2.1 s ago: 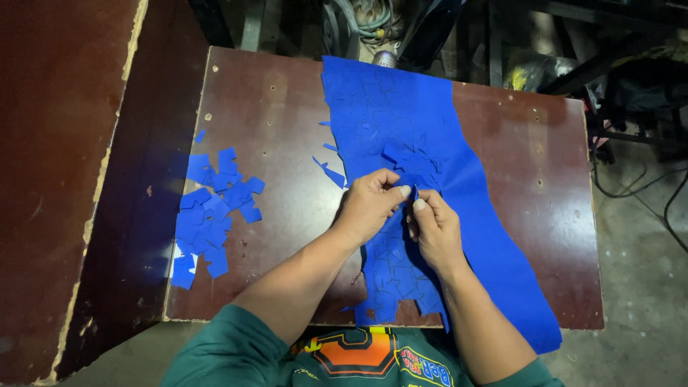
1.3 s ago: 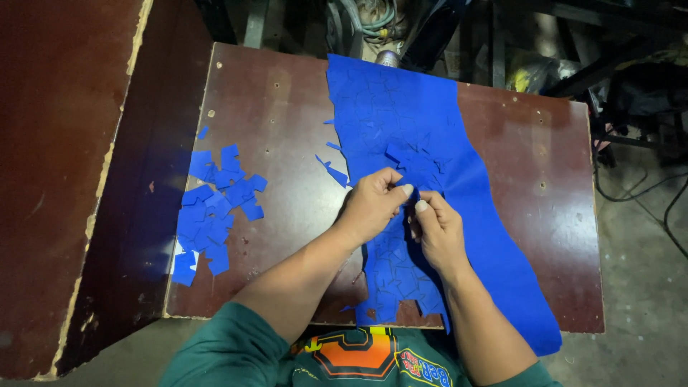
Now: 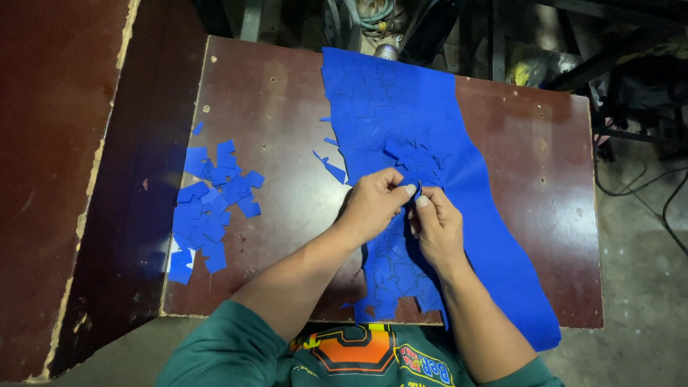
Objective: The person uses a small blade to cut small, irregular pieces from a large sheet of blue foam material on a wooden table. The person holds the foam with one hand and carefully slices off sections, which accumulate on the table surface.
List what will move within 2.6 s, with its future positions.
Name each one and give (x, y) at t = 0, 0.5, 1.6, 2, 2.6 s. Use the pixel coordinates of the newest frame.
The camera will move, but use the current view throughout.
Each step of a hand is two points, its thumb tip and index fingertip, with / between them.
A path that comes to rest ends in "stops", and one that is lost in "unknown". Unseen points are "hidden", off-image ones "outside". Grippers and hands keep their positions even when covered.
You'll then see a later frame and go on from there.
left hand: (410, 191)/(409, 195) (408, 194)/(408, 196) (396, 179)/(402, 173) (401, 176)/(399, 172) (402, 176)/(401, 178)

